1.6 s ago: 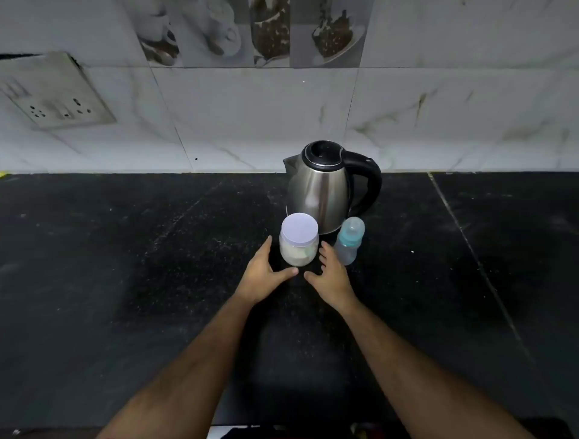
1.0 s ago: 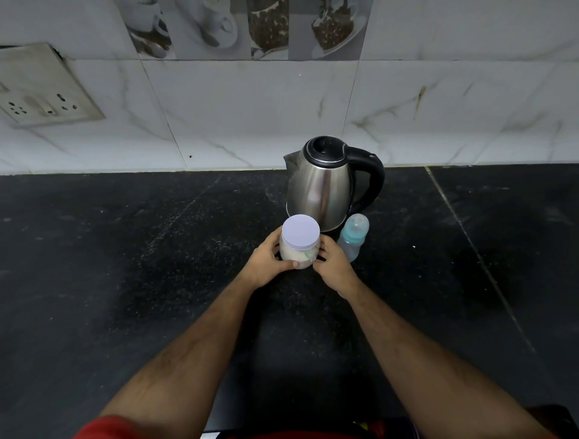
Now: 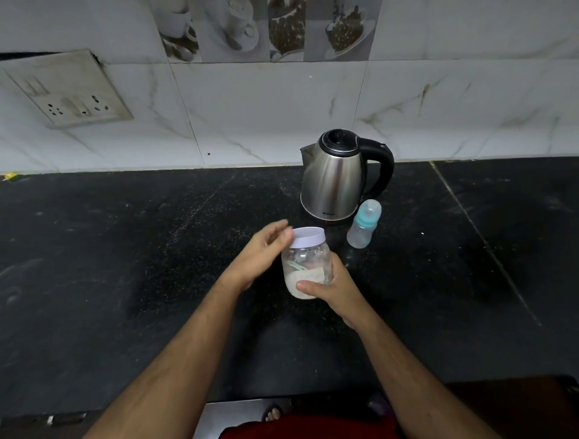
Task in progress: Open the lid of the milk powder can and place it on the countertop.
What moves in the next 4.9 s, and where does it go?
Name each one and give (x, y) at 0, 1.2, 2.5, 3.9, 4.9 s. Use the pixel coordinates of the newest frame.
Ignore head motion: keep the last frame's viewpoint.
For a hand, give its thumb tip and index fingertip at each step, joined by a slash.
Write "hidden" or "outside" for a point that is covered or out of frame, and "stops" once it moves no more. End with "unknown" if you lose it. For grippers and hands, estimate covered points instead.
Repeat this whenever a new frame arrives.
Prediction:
clear milk powder jar: (307, 269) (327, 273) (319, 275) (315, 272) (312, 260)
lavender jar lid: (306, 236) (333, 235) (316, 244) (308, 241) (230, 250)
small pale green scoop: (298, 267) hidden hidden (326, 281) (323, 270)
left hand: (298, 230)/(291, 223) (348, 240)/(331, 230) (306, 260)/(293, 225) (322, 255)/(309, 231) (231, 254)/(216, 252)
right hand: (295, 288)/(308, 253) (311, 285)/(333, 253) (309, 293)/(324, 257) (304, 291)/(322, 253) (301, 281)/(323, 246)

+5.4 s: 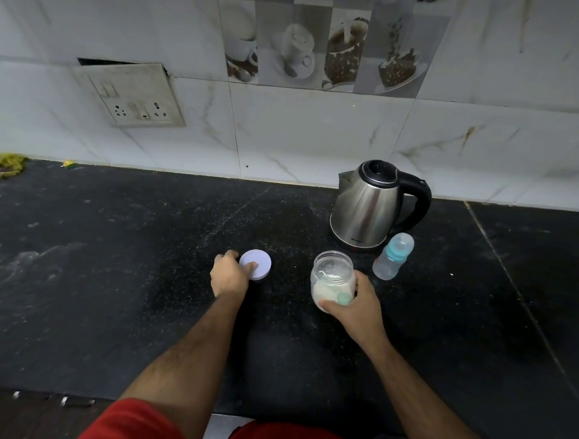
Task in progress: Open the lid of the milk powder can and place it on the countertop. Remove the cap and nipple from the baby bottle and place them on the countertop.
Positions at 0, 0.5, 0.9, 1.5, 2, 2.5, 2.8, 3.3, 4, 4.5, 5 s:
clear milk powder jar: (333, 282) (303, 266) (285, 260) stops
clear baby bottle: (388, 265) (388, 265) (388, 265) (388, 265) (388, 265) (390, 267) (392, 273) (395, 303) (397, 313) (401, 320) (428, 325)
clear bottle cap: (401, 244) (401, 244) (401, 244) (401, 244) (401, 244) (402, 244) (403, 248) (405, 269) (408, 273) (406, 276) (407, 259)
bottle nipple with teal ring: (396, 253) (396, 253) (396, 253) (396, 253) (396, 253) (398, 254) (400, 258) (404, 282) (405, 288) (407, 295) (433, 297)
small pale green scoop: (341, 295) (309, 278) (291, 271) (290, 265) stops
left hand: (252, 263)/(236, 258) (282, 273)/(278, 262) (269, 269)/(272, 260) (270, 281)/(271, 277) (359, 283)/(358, 275) (396, 263)/(387, 240) (404, 265)/(394, 247) (407, 284)/(400, 264) (409, 282)/(405, 266) (410, 286)/(399, 270) (411, 267)/(401, 252)
right hand: (320, 304)/(342, 273) (293, 290)/(312, 263) (274, 284)/(294, 257) (296, 287)/(321, 256) (381, 286)/(390, 280) (394, 276)/(403, 251) (387, 276)/(392, 261) (390, 304)/(392, 283) (392, 310)/(395, 288) (393, 319)/(402, 297) (420, 323)/(432, 303)

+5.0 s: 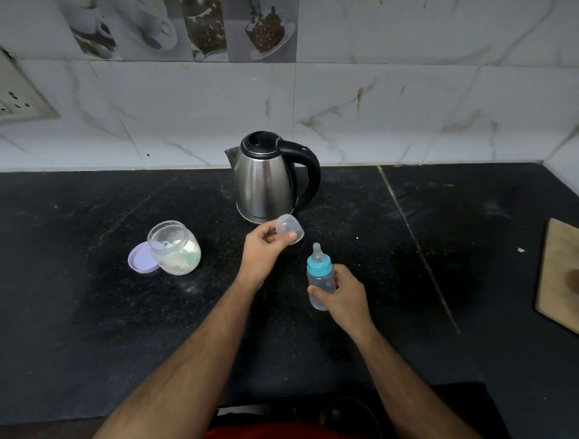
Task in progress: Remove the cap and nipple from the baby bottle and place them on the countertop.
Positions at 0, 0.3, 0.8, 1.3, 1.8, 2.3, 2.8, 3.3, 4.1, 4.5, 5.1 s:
clear baby bottle: (321, 290) (331, 286) (331, 286) (298, 282) (290, 287) (292, 288) (278, 292) (281, 286) (283, 287) (285, 276) (254, 287)
clear bottle cap: (289, 228) (297, 242) (300, 246) stops
bottle nipple with teal ring: (318, 262) (333, 259) (332, 258) (296, 245) (286, 250) (286, 253) (267, 252) (267, 251) (274, 254) (271, 251) (241, 257)
left hand: (294, 236)/(286, 223) (303, 254)/(294, 234) (301, 250)/(284, 227) (301, 251)/(310, 247) (295, 250)/(303, 246) (294, 255)/(299, 245) (289, 260)/(301, 253) (287, 258)/(294, 259) (279, 254)/(286, 249) (286, 250)/(276, 248) (240, 255)/(251, 246)
right hand: (309, 289)/(322, 268) (320, 284)/(334, 263) (319, 285)/(332, 264) (292, 281)/(288, 268) (285, 286)/(277, 280) (281, 287)/(279, 275) (271, 293)/(266, 285) (269, 290)/(272, 276) (274, 287)/(271, 278) (272, 282)/(280, 276) (240, 293)/(247, 278)

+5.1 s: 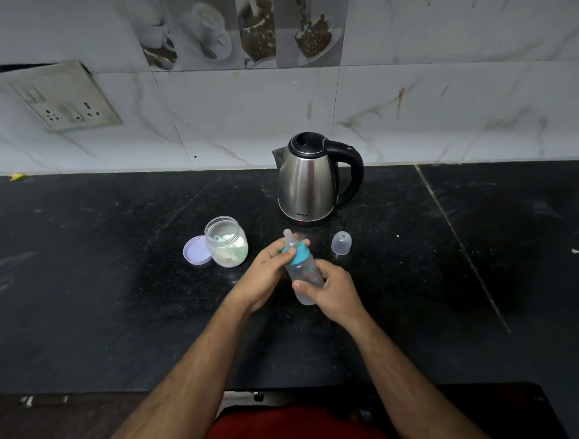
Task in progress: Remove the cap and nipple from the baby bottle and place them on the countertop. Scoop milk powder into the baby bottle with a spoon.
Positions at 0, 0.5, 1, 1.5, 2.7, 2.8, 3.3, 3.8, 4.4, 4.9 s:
clear baby bottle: (305, 279) (297, 282) (300, 284) (301, 280) (342, 264) (343, 264) (318, 263) (276, 267) stops
bottle nipple with teal ring: (295, 250) (290, 248) (295, 250) (294, 247) (314, 242) stops
left hand: (295, 248)/(304, 240) (310, 251)/(305, 237) (294, 261)/(295, 239) (295, 259)/(295, 240) (316, 253)/(312, 233) (314, 252)/(310, 232) (295, 256)/(297, 250) (262, 275)/(267, 265) (223, 266)/(205, 254) (244, 252)/(223, 224)
right hand: (294, 284)/(299, 270) (285, 284)/(290, 267) (287, 285)/(294, 266) (288, 283)/(295, 266) (331, 273)/(343, 255) (331, 274)/(343, 255) (307, 274)/(317, 254) (267, 283)/(273, 262) (285, 247)/(278, 236) (234, 222)/(223, 229)

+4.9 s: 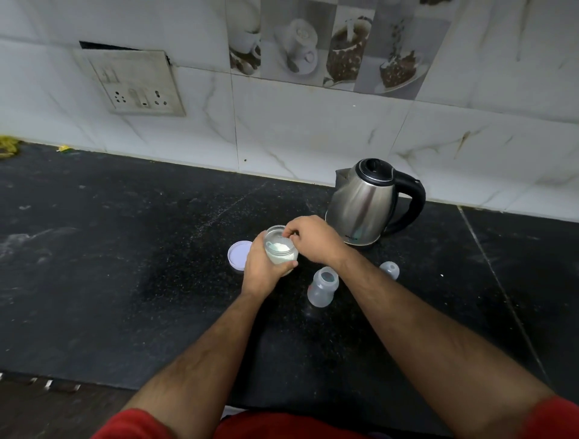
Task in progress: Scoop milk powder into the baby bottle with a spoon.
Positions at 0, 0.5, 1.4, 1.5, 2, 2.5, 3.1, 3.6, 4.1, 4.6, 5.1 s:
clear milk powder jar: (280, 247) (289, 254) (293, 253) (294, 253) (293, 251) (294, 251) (295, 248) (292, 250) (284, 251) stops
small pale green scoop: (276, 247) (283, 249) (295, 254) (296, 253) hidden hidden (301, 245) (302, 246) (313, 243) (337, 268) (339, 278)
left hand: (298, 267)/(280, 236) (299, 276)/(297, 234) (296, 276)/(294, 235) (296, 275)/(295, 234) (298, 275)/(297, 232) (298, 273)/(297, 231) (298, 273)/(293, 231) (300, 273)/(290, 234) (297, 273)/(267, 231) (301, 295)/(293, 278) (324, 296)/(321, 270)
right hand: (296, 236)/(283, 240) (296, 255)/(298, 253) (304, 240)/(300, 237) (305, 240)/(299, 236) (305, 243)/(300, 239) (308, 241)/(305, 240) (321, 245)/(321, 250) (323, 250)/(320, 253) (334, 249)/(332, 253) (357, 274)/(354, 279) (359, 283)/(355, 287)

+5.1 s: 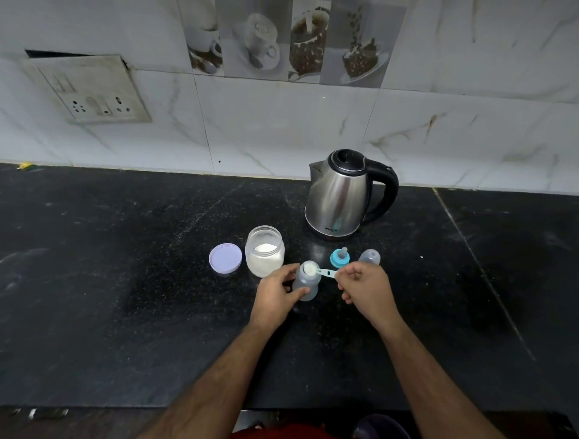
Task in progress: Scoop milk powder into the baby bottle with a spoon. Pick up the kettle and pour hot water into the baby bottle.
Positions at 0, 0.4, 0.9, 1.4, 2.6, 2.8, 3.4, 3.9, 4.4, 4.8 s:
clear baby bottle: (307, 283) (307, 283) (306, 283) (307, 282) (305, 283) (305, 283) (317, 275) (326, 264) (328, 256) (327, 258)
small pale green scoop: (320, 271) (319, 271) (319, 271) (321, 263) (275, 248) stops
left hand: (308, 290)/(302, 264) (309, 290)/(304, 266) (309, 289)/(302, 265) (309, 289)/(298, 263) (260, 267)/(248, 251) (271, 284)/(265, 273) (324, 288)/(315, 260) (333, 275)/(324, 251) (334, 271)/(325, 248) (332, 273)/(322, 252)
right hand: (339, 274)/(336, 278) (337, 282)/(335, 280) (336, 287)/(334, 284) (341, 273)/(338, 271) (280, 234)/(274, 238) (306, 243)/(299, 241) (347, 268)/(340, 259) (383, 204)/(402, 186) (376, 198)/(378, 193) (376, 197)/(379, 193)

